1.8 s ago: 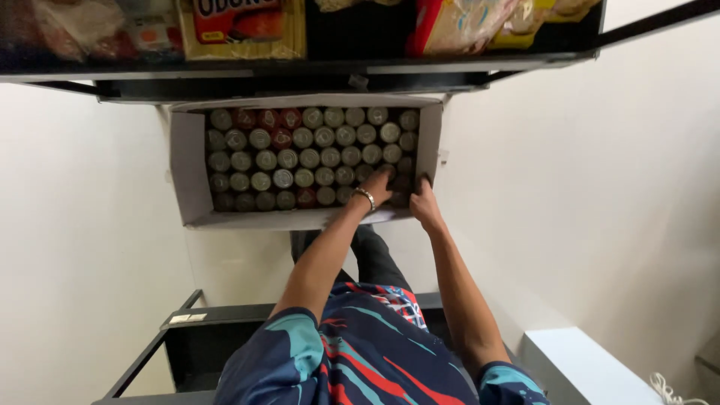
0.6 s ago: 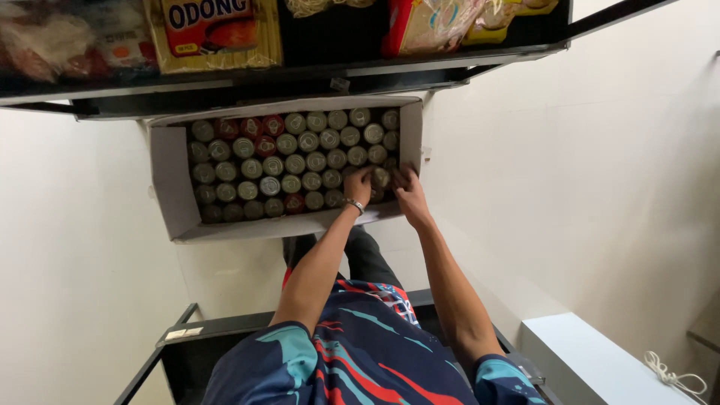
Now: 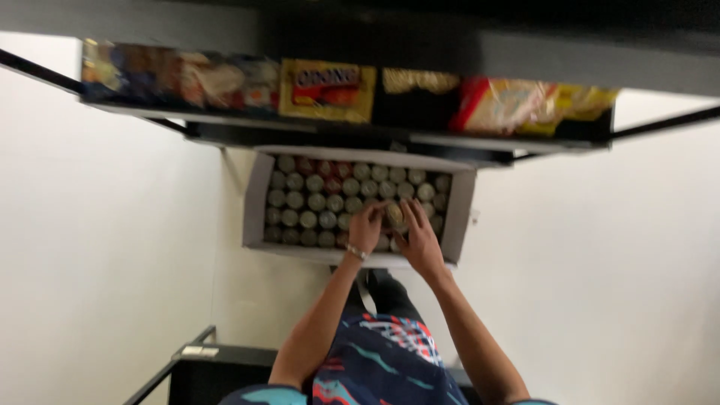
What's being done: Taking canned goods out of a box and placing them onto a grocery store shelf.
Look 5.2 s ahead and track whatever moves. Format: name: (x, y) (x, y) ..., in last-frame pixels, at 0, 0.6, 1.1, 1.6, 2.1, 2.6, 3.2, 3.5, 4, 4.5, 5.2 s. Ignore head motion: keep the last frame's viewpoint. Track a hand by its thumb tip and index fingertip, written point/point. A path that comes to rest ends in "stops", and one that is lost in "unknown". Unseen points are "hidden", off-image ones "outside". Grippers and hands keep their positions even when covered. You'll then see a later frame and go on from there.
green-label sardine can: (394, 215) (369, 158) outside outside outside stops
light green Fresca can: hidden hidden hidden hidden hidden hidden hidden hidden (442, 227) (438, 225) (393, 52)
left hand: (378, 210)/(383, 204) (348, 173)/(352, 138) outside outside (327, 56)/(331, 30) (375, 218)/(374, 211) (382, 239)/(383, 233) (385, 234)/(385, 230) (402, 242)/(402, 231) (423, 237)/(432, 207) (375, 72)/(354, 3)
right hand: (400, 237)/(403, 202) (377, 180)/(388, 123) outside outside outside (432, 218)/(442, 213) (448, 212)/(447, 222) (451, 207)/(447, 216) (449, 218)/(445, 224) (425, 233)/(454, 206) (381, 78)/(425, 19)

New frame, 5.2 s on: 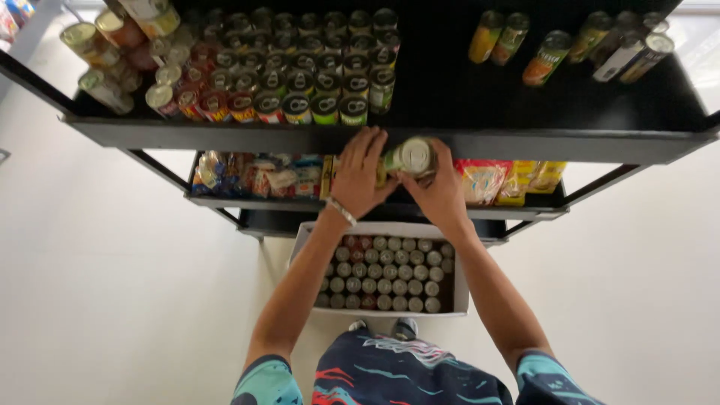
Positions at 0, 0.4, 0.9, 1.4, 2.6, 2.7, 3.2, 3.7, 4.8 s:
light green Fresca can: (408, 159) (387, 105) (381, 114) (377, 116) hidden hidden hidden hidden hidden
yellow-banded Fresca can: hidden hidden hidden hidden hidden hidden hidden (424, 324) (438, 134)
left hand: (396, 171)/(383, 132) (388, 136)/(362, 88) (384, 140)/(369, 98) (382, 141)/(367, 98) (396, 316)/(390, 304) (402, 318)/(398, 307) (387, 319)/(390, 312) (404, 317)/(400, 300) (402, 119)/(397, 88)
right hand: (401, 174)/(427, 140) (376, 115)/(401, 80) (376, 122)/(392, 81) (365, 124)/(399, 69) (418, 312)/(426, 313) (420, 318)/(427, 316) (411, 317)/(425, 304) (420, 321)/(433, 312) (428, 139)/(459, 106)

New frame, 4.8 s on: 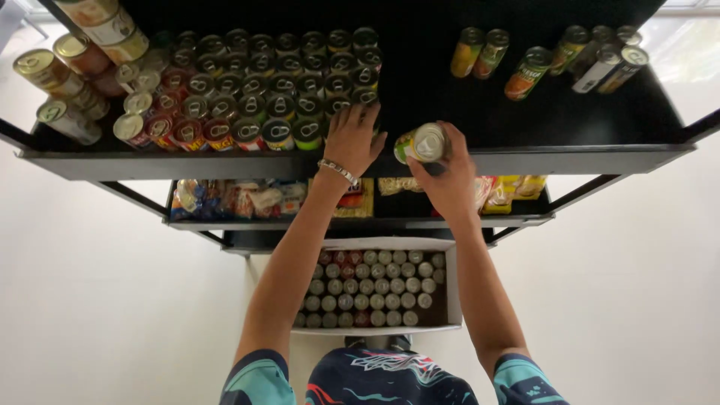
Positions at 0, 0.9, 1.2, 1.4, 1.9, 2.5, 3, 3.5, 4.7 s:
yellow-banded Fresca can: (420, 144) (390, 131) (388, 130) (387, 135) (385, 136) (392, 124) stops
silver-lidded pull-tab can: (424, 300) (424, 300) (424, 300) (424, 300) (424, 300) (424, 300) (424, 300) (428, 305) (418, 254)
left hand: (383, 134)/(377, 104) (371, 145)/(382, 118) (372, 144)/(380, 119) (376, 150)/(378, 125) (381, 156)/(377, 129) (398, 253)/(396, 239) (403, 316)/(398, 303) (400, 328)/(402, 317) (428, 269)/(415, 230)
right hand: (412, 158)/(440, 123) (385, 144)/(403, 107) (382, 141)/(397, 105) (383, 151)/(388, 114) (379, 151)/(389, 113) (419, 256)/(419, 245) (430, 302)/(434, 309) (418, 312)/(433, 298) (423, 277)/(430, 238)

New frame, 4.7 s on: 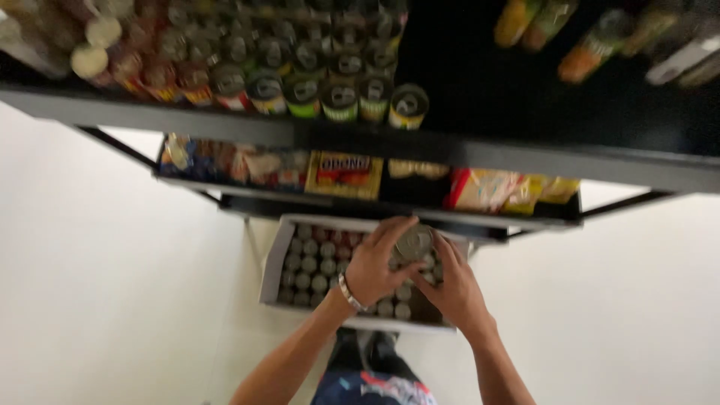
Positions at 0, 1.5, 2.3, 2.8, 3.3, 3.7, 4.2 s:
silver-lidded pull-tab can: (414, 243) (412, 36) (408, 27) stops
left hand: (424, 263)/(415, 216) (387, 63)/(395, 40) (404, 106)/(414, 69) (436, 275)/(433, 261) (440, 269)/(442, 266) (437, 272)/(443, 262) (438, 268)/(437, 255)
right hand: (417, 271)/(432, 229) (417, 55)/(417, 48) (483, 100)/(484, 80) (443, 289)/(455, 286) (441, 293)/(439, 292) (441, 291)/(439, 298) (444, 298)/(443, 297)

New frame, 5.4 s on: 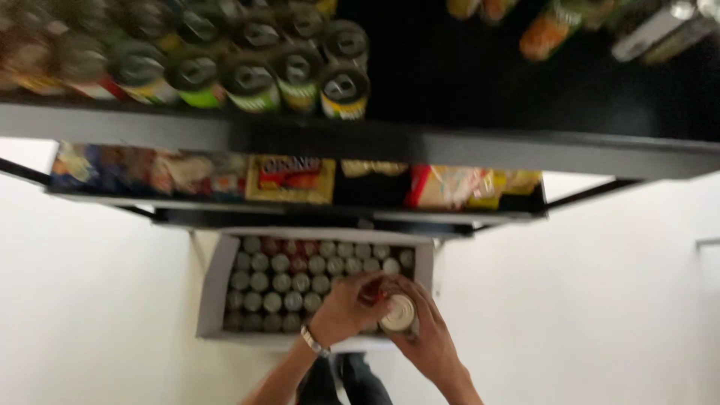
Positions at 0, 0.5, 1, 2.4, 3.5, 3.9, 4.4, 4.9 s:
red-label can: (390, 307) (431, 68) outside hidden hidden hidden outside outside
green and orange 555 can: hidden hidden hidden hidden (407, 285) (389, 282) (346, 242) outside
left hand: (392, 308)/(383, 272) (321, 63)/(314, 0) (321, 52)/(313, 5) (372, 270)/(373, 262) (390, 300)/(385, 260) (380, 319)/(378, 274) (337, 273)/(332, 215) outside
right hand: (393, 327)/(407, 282) (415, 96)/(458, 29) outside (402, 272)/(404, 266) (412, 295)/(422, 280) (394, 300)/(406, 261) (343, 276)/(354, 211) (369, 20)/outside

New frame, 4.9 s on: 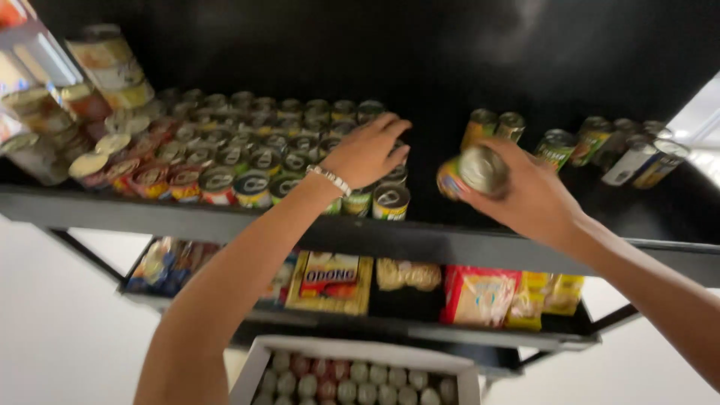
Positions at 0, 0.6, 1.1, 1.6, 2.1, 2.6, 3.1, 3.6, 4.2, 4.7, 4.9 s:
green and orange 555 can: (472, 173) (422, 140) (403, 152) (372, 156) stops
bright green-label can: (435, 404) (435, 404) (435, 404) (435, 404) (435, 404) (435, 404) (436, 396) outside (464, 256) (419, 120) (405, 106)
left hand: (404, 150)/(406, 122) (381, 155)/(381, 139) (377, 162)/(388, 153) (395, 208)/(407, 187) (380, 382)/(387, 371) outside outside outside/(440, 400) (367, 224)/(367, 215) (369, 162)/(365, 136) (365, 162)/(354, 132)
right hand: (462, 198)/(475, 142) (415, 141)/(435, 118) (407, 147)/(402, 152) (424, 161)/(424, 157) (475, 377)/(470, 371) outside outside/(434, 392) outside/(461, 398) (476, 275)/(489, 228) (419, 119)/(437, 95) (404, 107)/(421, 86)

